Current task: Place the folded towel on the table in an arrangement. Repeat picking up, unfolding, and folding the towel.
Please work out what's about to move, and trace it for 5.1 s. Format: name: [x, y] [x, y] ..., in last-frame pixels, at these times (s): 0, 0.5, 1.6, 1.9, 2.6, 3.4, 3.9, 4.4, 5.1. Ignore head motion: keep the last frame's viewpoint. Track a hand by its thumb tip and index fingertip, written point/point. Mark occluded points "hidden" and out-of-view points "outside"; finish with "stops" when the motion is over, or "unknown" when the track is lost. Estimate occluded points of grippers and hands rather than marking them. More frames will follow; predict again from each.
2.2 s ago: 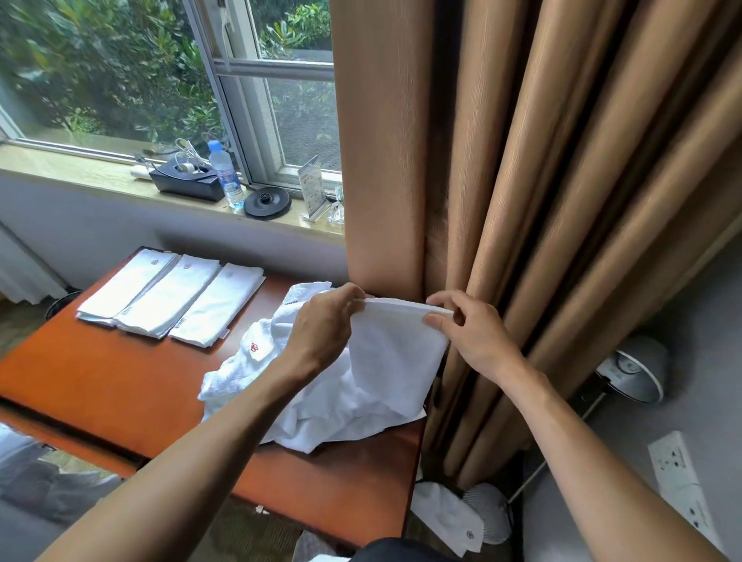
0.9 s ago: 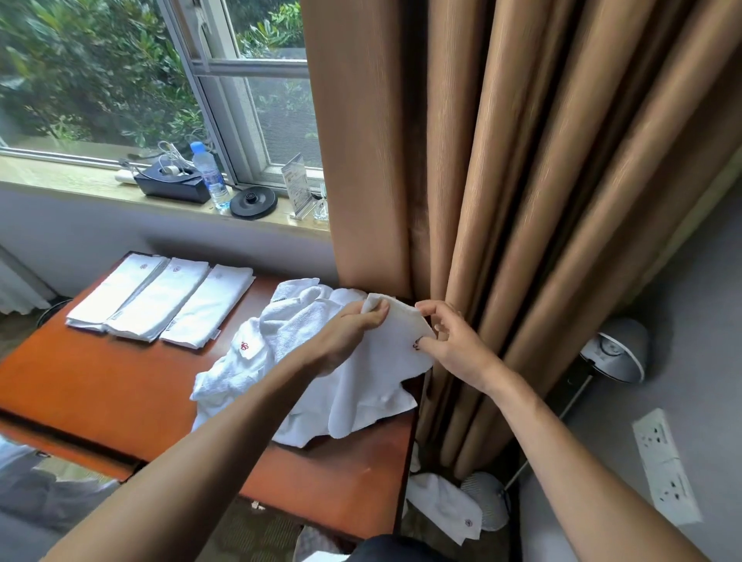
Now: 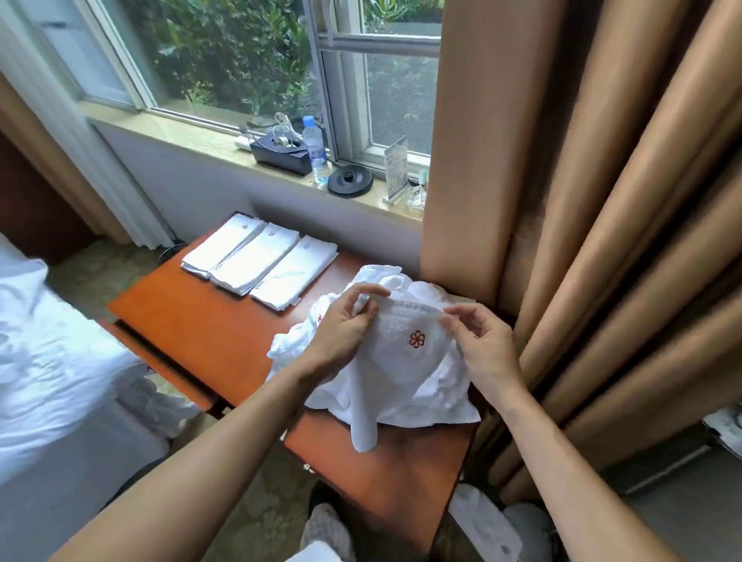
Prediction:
white towel with red flower logo: [392, 357] [286, 339] [169, 288] [158, 278] [209, 265] [288, 274] [296, 272] [291, 270] [284, 271]
left hand: [375, 302]/[390, 295] [254, 286]/[263, 276] [127, 235]/[129, 238] [115, 233]/[115, 231] [184, 212]/[186, 213] [283, 220]/[287, 220] [260, 269]/[271, 259] [246, 281]/[260, 273] [199, 292]/[218, 278]
right hand: [442, 315]/[443, 312] [312, 296]/[310, 292] [170, 248]/[168, 247] [156, 234]/[151, 234] [211, 222]/[206, 224] [311, 225]/[314, 223] [286, 275]/[307, 260] [274, 291]/[273, 287] [245, 315]/[260, 306]

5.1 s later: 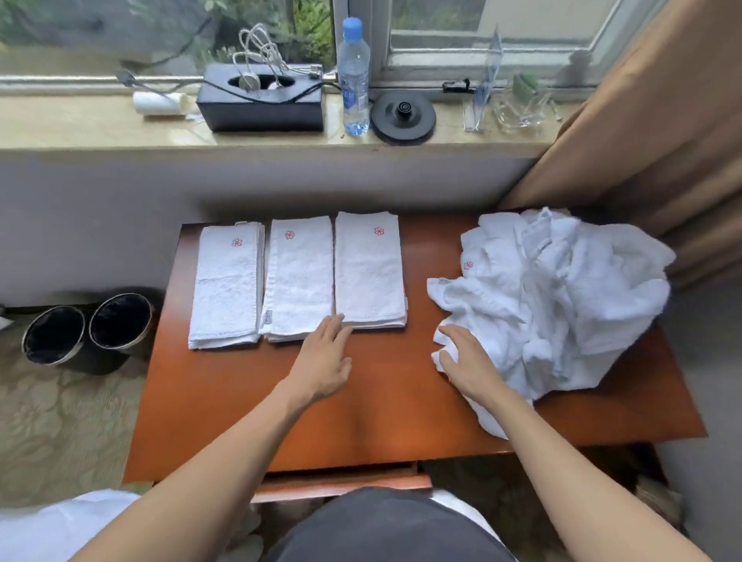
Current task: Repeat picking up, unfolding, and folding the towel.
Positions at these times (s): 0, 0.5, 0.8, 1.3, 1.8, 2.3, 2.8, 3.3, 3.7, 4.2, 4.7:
white towel with red flower logo: hidden hidden hidden hidden [663, 301] [681, 299] outside outside outside outside outside
left hand: [346, 355]/[348, 322] [477, 433]/[492, 390] [562, 450]/[584, 410] [679, 420]/[674, 379] [669, 367]/[644, 309] [650, 329]/[673, 294] outside outside outside outside outside
right hand: [443, 352]/[440, 329] [585, 475]/[590, 432] [669, 504]/[675, 461] outside [723, 350]/[719, 312] [705, 299]/[692, 284] outside outside outside outside outside

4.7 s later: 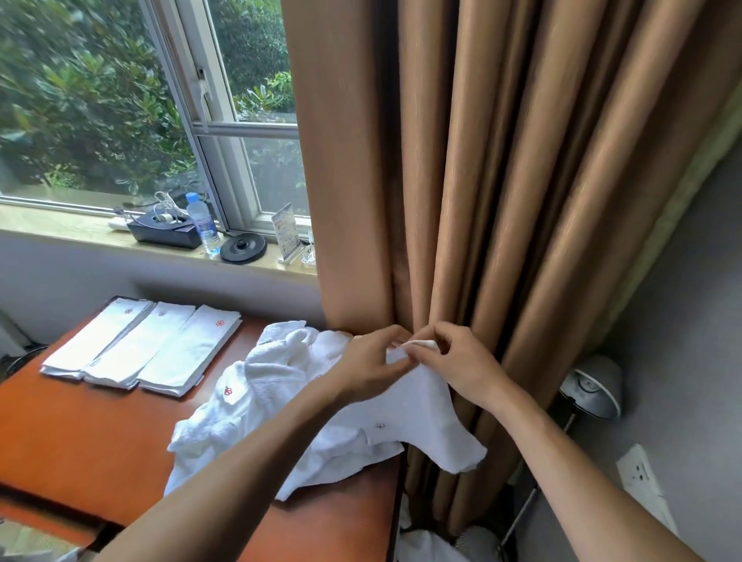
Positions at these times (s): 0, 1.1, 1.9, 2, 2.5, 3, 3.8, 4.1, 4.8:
white towel with red flower logo: [420, 406] [414, 406] [416, 391] [418, 400] [424, 411] [390, 402] [370, 403] [371, 410] [406, 415]
left hand: [416, 356]/[412, 348] [378, 327]/[365, 346] [393, 351]/[406, 352] [390, 354]/[406, 352] [413, 363]/[417, 350] [387, 330]/[398, 332] [344, 340]/[353, 334] [338, 346]/[342, 348] [385, 394]/[380, 406]
right hand: [405, 347]/[408, 347] [438, 346]/[442, 341] [418, 359]/[426, 358] [416, 357]/[428, 357] [412, 356]/[428, 361] [431, 350]/[443, 351] [403, 350]/[408, 351] [400, 355]/[406, 354] [419, 346]/[418, 347]

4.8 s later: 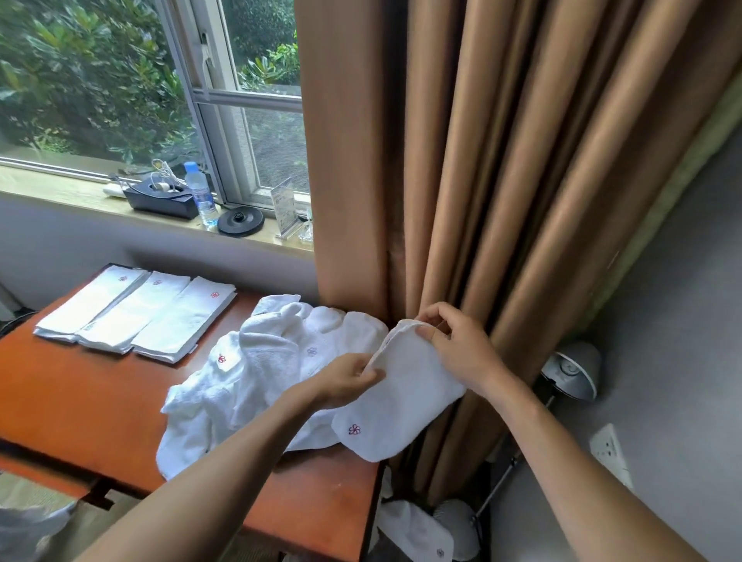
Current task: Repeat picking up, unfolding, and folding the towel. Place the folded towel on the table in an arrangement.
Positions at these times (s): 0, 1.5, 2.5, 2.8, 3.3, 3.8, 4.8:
white towel with red flower logo: [400, 392] [398, 406] [313, 397] [235, 377] [90, 364] [23, 332] outside
left hand: [381, 372]/[376, 383] [389, 364]/[382, 354] [281, 346]/[279, 343] [195, 348]/[188, 334] [55, 333]/[59, 333] outside outside
right hand: [416, 326]/[415, 327] [405, 369]/[409, 372] [337, 334]/[330, 333] [246, 325]/[238, 325] [109, 315]/[101, 316] [48, 299]/[44, 300] [2, 258]/outside

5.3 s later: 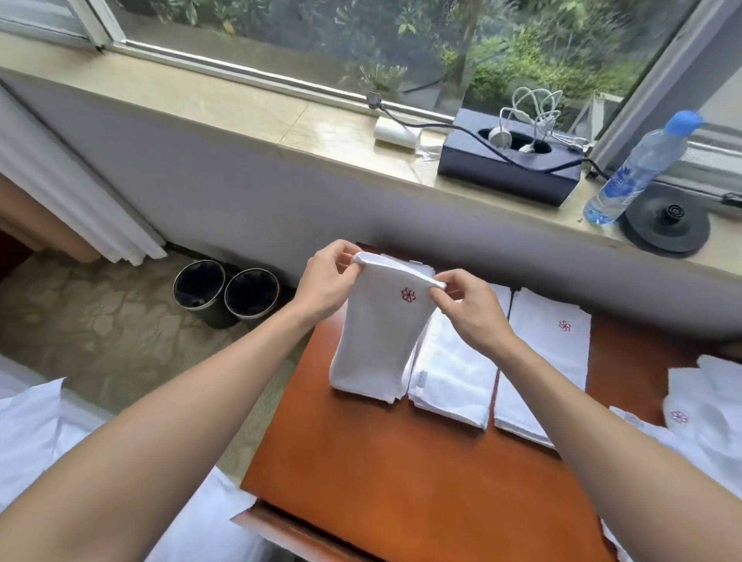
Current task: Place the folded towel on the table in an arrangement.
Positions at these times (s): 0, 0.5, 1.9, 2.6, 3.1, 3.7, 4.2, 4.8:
white towel with red flower logo: [380, 328] [382, 311] stops
left hand: [362, 259]/[362, 261] [377, 234]/[378, 236] [356, 336]/[361, 307] [367, 396]/[382, 372] [487, 511]/[506, 473] outside outside outside
right hand: [434, 289]/[432, 286] [431, 255]/[433, 252] [405, 344]/[400, 332] [411, 413]/[408, 392] [534, 541]/[538, 503] outside outside outside

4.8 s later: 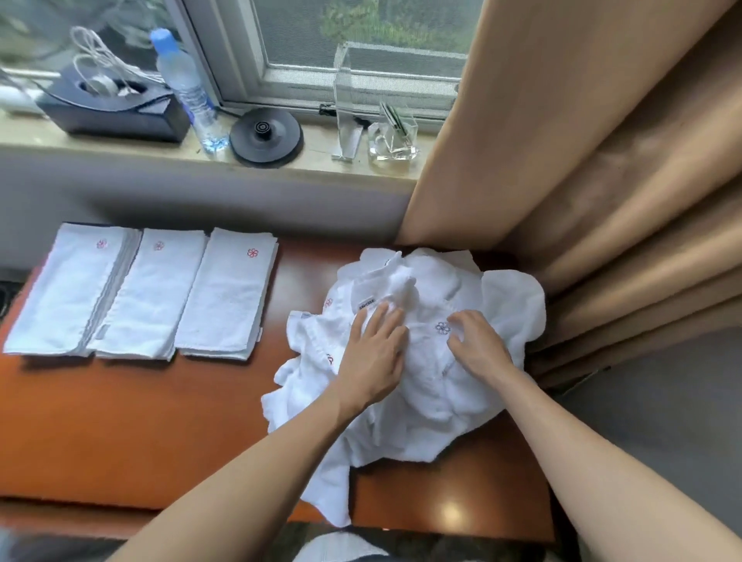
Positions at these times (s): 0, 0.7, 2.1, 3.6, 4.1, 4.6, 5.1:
white towel with dark flower logo: [438, 330] [460, 351] [661, 322] [617, 432] [625, 436] [633, 448] [623, 463]
left hand: [396, 346]/[400, 335] [462, 390]/[440, 351] [680, 293]/[654, 301] [697, 445]/[685, 405] [675, 417]/[663, 398] [693, 436]/[673, 409] [692, 458]/[694, 450]
right hand: [455, 335]/[451, 324] [496, 328]/[487, 313] outside [688, 418]/[686, 400] [696, 420]/[704, 417] [687, 422]/[682, 408] [684, 446]/[695, 428]

